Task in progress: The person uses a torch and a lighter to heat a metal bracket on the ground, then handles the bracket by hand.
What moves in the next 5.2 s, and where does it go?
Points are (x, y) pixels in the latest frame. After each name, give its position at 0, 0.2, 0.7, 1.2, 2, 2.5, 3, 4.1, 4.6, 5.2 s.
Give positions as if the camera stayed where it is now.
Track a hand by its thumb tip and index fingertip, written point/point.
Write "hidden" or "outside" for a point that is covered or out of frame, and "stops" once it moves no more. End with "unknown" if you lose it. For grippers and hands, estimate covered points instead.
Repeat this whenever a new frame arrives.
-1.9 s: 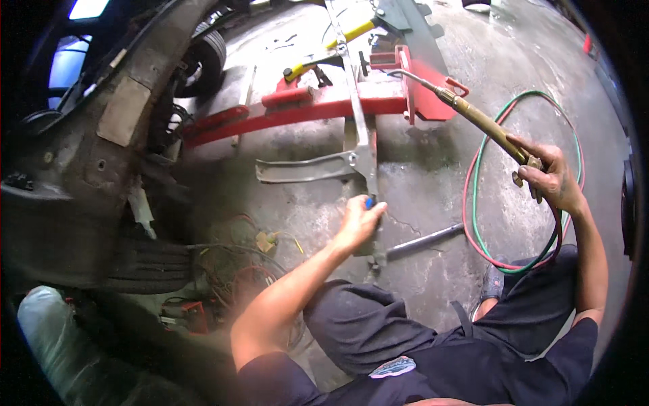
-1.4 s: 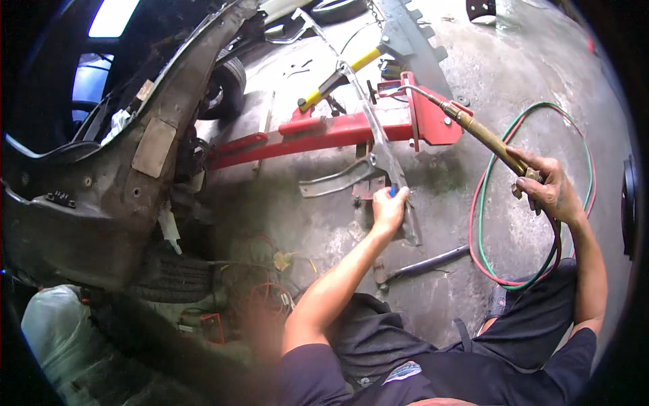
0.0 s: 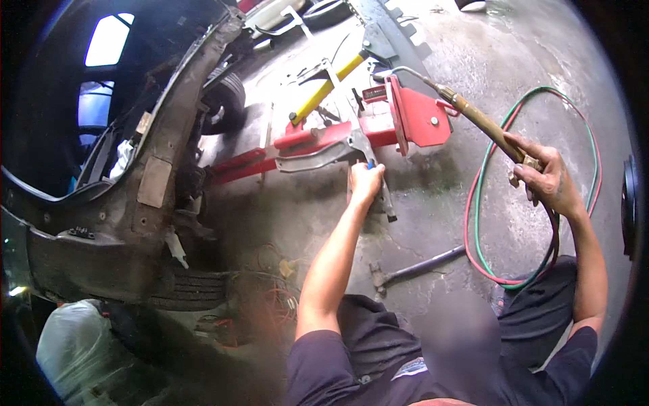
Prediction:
brass gas torch with hoses: (483, 123) (482, 121) (481, 118) (477, 121) (485, 114) (470, 124) (446, 139) (444, 146) (457, 142) (439, 147)
long gray metal bracket with curved arm: (352, 122) (340, 112) (351, 117) (356, 114) (362, 112) (361, 121) (363, 137) (355, 136) (351, 125) (326, 182)
small blue lighter: (370, 165) (352, 152) (369, 154) (377, 152) (388, 146) (381, 163) (372, 172) (367, 175) (374, 152) (343, 234)
left hand: (380, 167)/(373, 176) (365, 155)/(360, 163) (380, 151)/(379, 159) (384, 149)/(379, 160) (397, 142)/(397, 151) (388, 159)/(388, 166) (380, 169)/(382, 178) (374, 171)/(374, 170) (382, 151)/(375, 157) (344, 239)/(337, 236)
right hand: (518, 170)/(507, 138) (521, 171)/(510, 139) (520, 165)/(508, 137) (512, 167)/(500, 137) (522, 163)/(512, 131) (506, 169)/(495, 137) (483, 182)/(475, 150) (476, 188)/(471, 157) (497, 197)/(490, 162) (479, 192)/(469, 160)

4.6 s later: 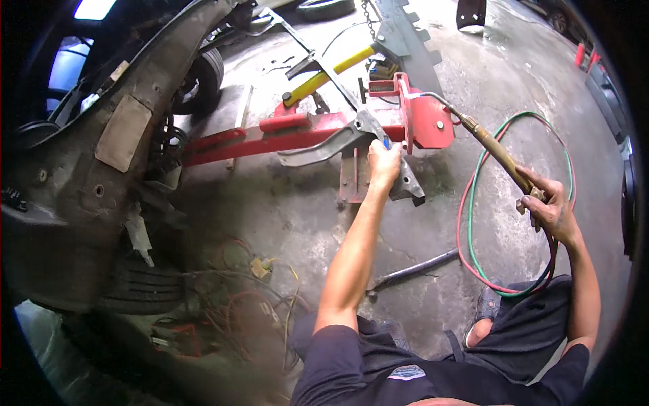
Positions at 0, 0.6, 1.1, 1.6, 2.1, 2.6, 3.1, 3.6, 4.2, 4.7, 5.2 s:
brass gas torch with hoses: (492, 145) (480, 146) (478, 184) (483, 201) (494, 206) (482, 200) (468, 205) (465, 212) (454, 240) (449, 245) (448, 242)
long gray metal bracket with curved arm: (360, 112) (321, 170) (334, 188) (344, 192) (347, 194) (347, 194) (346, 193) (370, 212) (383, 214) stops
small blue lighter: (386, 143) (338, 230) (351, 244) (349, 247) (348, 251) (333, 240) (320, 245) (307, 250) (318, 248) stops
left hand: (396, 143)/(384, 149) (339, 235)/(331, 231) (354, 246)/(350, 243) (369, 244)/(360, 236) (354, 251)/(348, 251) (352, 235)/(341, 229) (369, 233)/(361, 215) (320, 248)/(315, 232) (328, 248)/(324, 232) stops
right hand: (527, 200)/(519, 168) (514, 195)/(504, 164) (511, 226)/(501, 194) (516, 243)/(506, 214) (525, 249)/(516, 219) (516, 244)/(506, 214) (505, 247)/(494, 220) (503, 254)/(491, 226) (493, 276)/(480, 253) (486, 280)/(472, 258) (485, 278)/(472, 256)

